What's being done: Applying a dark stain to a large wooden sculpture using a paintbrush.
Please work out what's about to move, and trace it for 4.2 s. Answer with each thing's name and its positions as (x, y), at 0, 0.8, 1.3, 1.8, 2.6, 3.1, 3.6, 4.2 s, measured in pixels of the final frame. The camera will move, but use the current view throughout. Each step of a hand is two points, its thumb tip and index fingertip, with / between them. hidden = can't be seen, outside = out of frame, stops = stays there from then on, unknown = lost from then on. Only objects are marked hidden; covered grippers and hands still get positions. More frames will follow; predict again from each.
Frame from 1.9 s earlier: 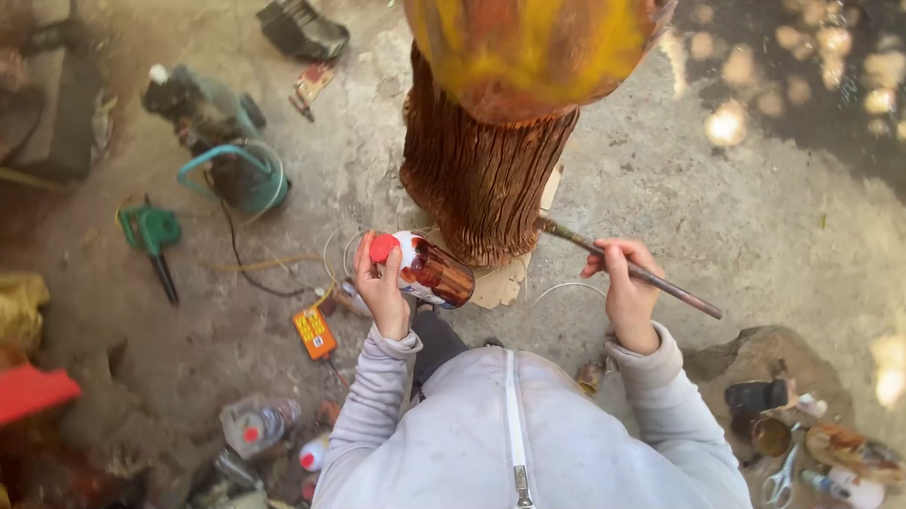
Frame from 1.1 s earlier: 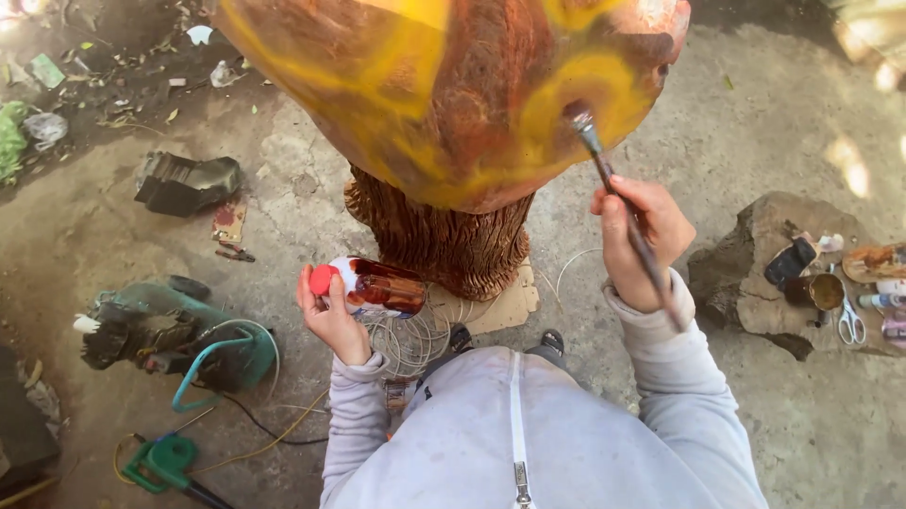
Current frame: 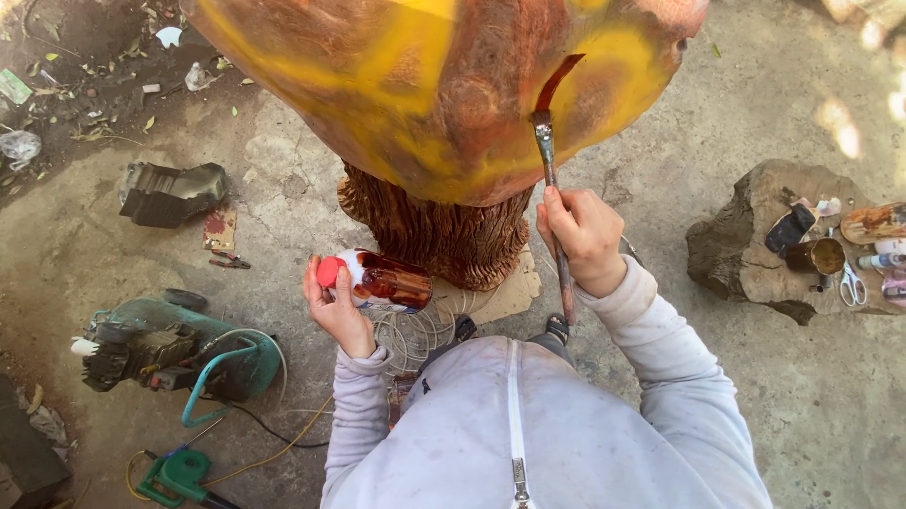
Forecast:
long-handled paintbrush: (556, 216) (557, 251) (649, 169) (561, 187) (541, 238) (501, 246) (472, 256) (548, 245)
right hand: (545, 206)/(545, 194) (547, 238)/(542, 229) (652, 142)/(637, 124) (547, 180)/(547, 161) (532, 224)/(530, 217) (488, 231)/(492, 228) (460, 244)/(464, 243) (533, 234)/(531, 223)

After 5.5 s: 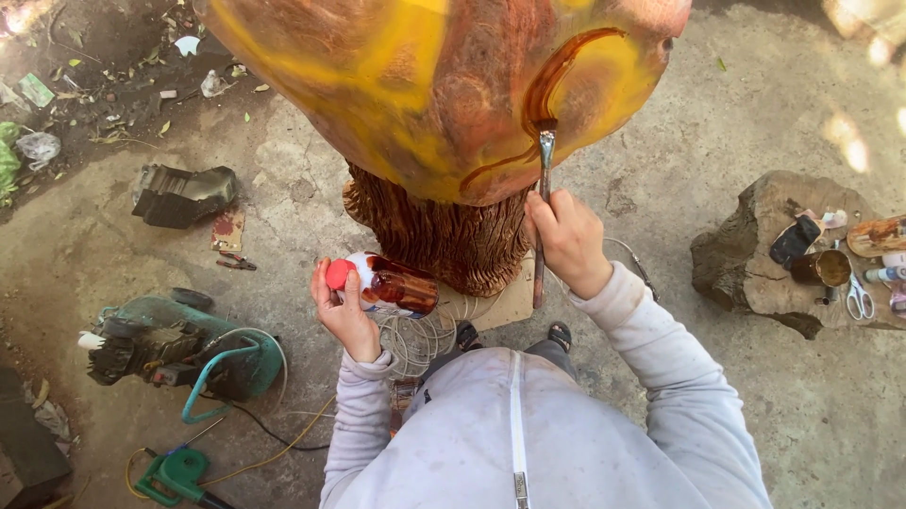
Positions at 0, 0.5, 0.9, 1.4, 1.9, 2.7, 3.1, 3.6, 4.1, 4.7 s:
long-handled paintbrush: (542, 213) (512, 236) (475, 267) (491, 247) (498, 267) (490, 245) (530, 237) (591, 211) (614, 273) (785, 345)
stained white plastic bottle with red cap: (384, 284) (380, 286) (383, 285) (380, 285) (380, 288) (377, 291) (383, 289) (388, 287) (404, 285) (595, 271)
left hand: (356, 271)/(325, 261) (354, 273)/(322, 263) (354, 271)/(323, 261) (351, 271)/(319, 261) (350, 274)/(319, 265) (351, 279)/(321, 271) (358, 275)/(327, 266) (365, 271)/(332, 261) (384, 274)/(353, 258) (595, 278)/(589, 238)
right hand: (530, 207)/(532, 197) (504, 222)/(505, 221) (462, 250)/(461, 247) (483, 229)/(484, 226) (473, 246)/(468, 252) (469, 225)/(468, 234) (504, 213)/(501, 227) (563, 184)/(552, 187) (607, 254)/(595, 252) (786, 334)/(781, 330)

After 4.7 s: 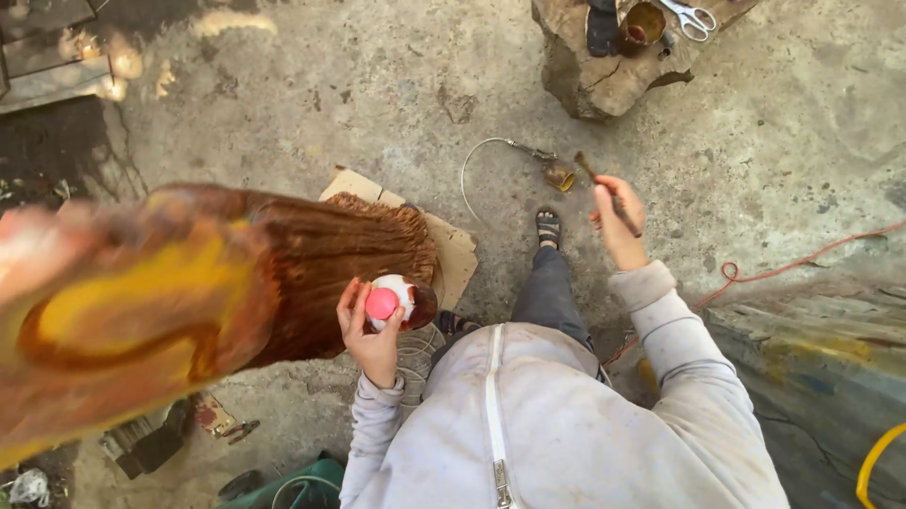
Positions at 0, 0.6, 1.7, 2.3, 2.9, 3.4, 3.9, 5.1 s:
long-handled paintbrush: (609, 195) (667, 36) (654, 41) outside (638, 82) (553, 158) (426, 412) (356, 496)
stained white plastic bottle with red cap: (399, 303) (477, 152) (491, 152) (489, 132) (444, 196) (339, 377) (303, 451) (281, 459)
left hand: (406, 306)/(368, 284) (468, 166)/(434, 159) (488, 169)/(457, 159) (491, 148)/(460, 141) (448, 201)/(408, 204) (308, 403)/(282, 412) (243, 494)/(232, 485) (238, 477)/(216, 466)
right hand: (601, 188)/(598, 182) (677, 34)/(670, 38) (659, 36)/(656, 40) outside unknown

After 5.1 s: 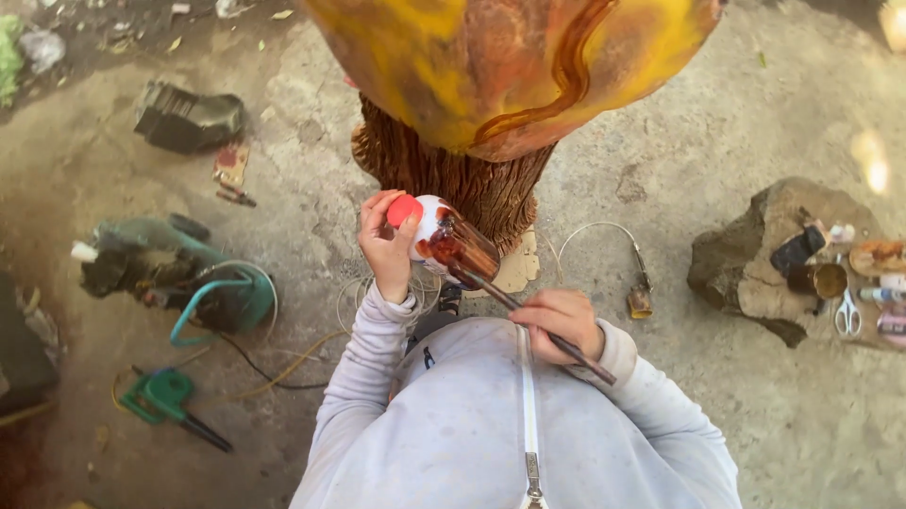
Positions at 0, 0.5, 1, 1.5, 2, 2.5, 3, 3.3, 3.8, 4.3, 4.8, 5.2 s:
long-handled paintbrush: (527, 317) (517, 266) (633, 223) (689, 168) (627, 139) (587, 147) (562, 188) (582, 179) (569, 163) (519, 203) (593, 114) (545, 158)
stained white plastic bottle with red cap: (446, 240) (422, 221) (393, 213) (386, 210) (381, 210) stops
left hand: (418, 215)/(400, 192) (396, 193)/(381, 172) (368, 185)/(349, 167) (357, 183)/(337, 167) stops
right hand: (529, 320)/(509, 319) (520, 275)/(501, 254) (632, 195)/(626, 183) (695, 126)/(679, 120) (628, 109)/(626, 90) (585, 125)/(585, 107) (557, 167)/(559, 157) (573, 160)/(573, 146) (564, 147)/(564, 131) (519, 184)/(516, 180) (592, 85)/(597, 73) (537, 142)/(539, 131)

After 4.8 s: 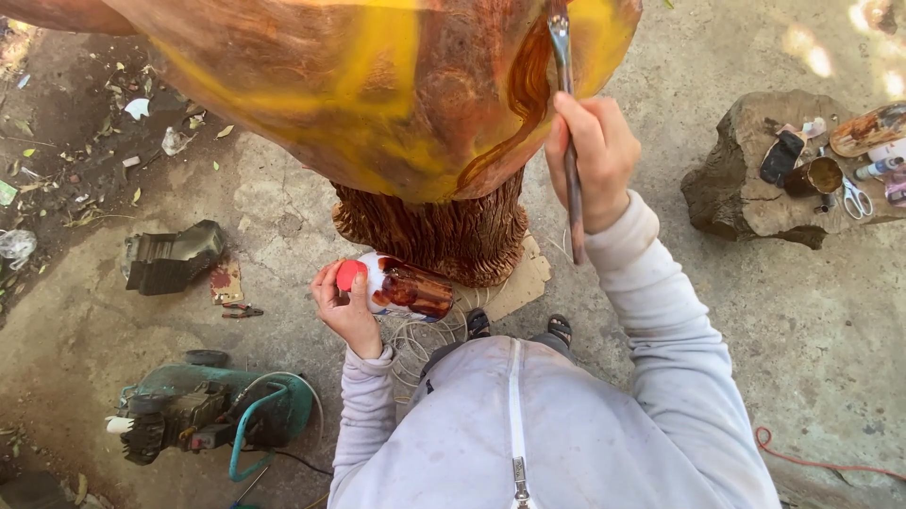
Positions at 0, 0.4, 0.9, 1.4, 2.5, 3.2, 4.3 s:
long-handled paintbrush: (569, 134) (536, 186) (528, 220) (479, 262) (473, 263) (503, 262) (569, 174)
right hand: (558, 111)/(558, 100) (523, 174)/(521, 164) (521, 204)/(517, 194) (466, 242)/(464, 241) (456, 236)/(459, 244) (481, 249)/(487, 259) (557, 164)/(555, 150)

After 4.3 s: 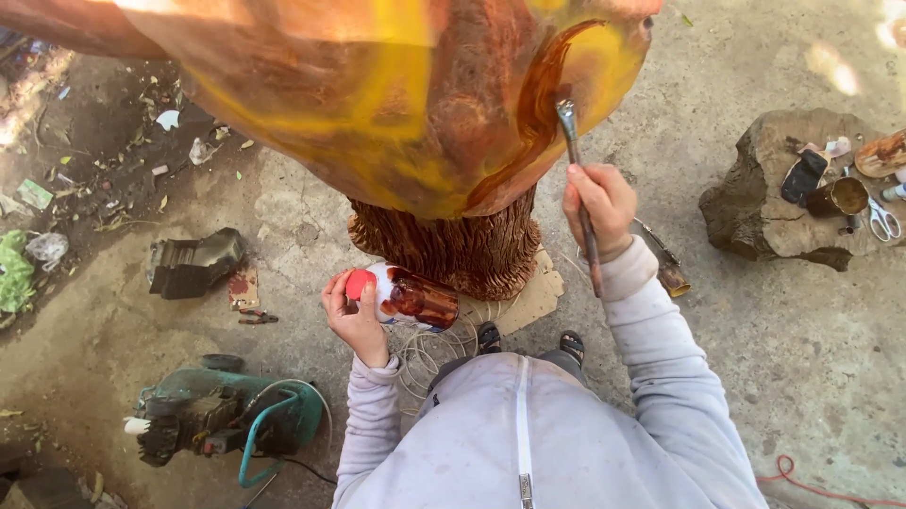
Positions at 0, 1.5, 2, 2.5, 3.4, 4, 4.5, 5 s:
long-handled paintbrush: (580, 192) (545, 226) (527, 259) (516, 347) (811, 295) (861, 212) (872, 207) (892, 349)
stained white plastic bottle with red cap: (403, 297) (415, 292) (418, 289) (429, 279) (624, 248) (734, 213) (706, 210) (736, 189)
left hand: (374, 283)/(352, 273) (387, 278)/(365, 266) (387, 272)/(365, 262) (390, 257)/(371, 243) (620, 240)/(602, 212) (725, 206)/(701, 192) (697, 206)/(682, 190) (703, 183)/(696, 165)
right hand: (568, 182)/(567, 168) (529, 218)/(527, 210) (515, 233)/(514, 235) (499, 344)/(488, 335) (827, 294)/(813, 289) (872, 210)/(862, 212) (883, 205)/(871, 207) (899, 337)/(898, 341)

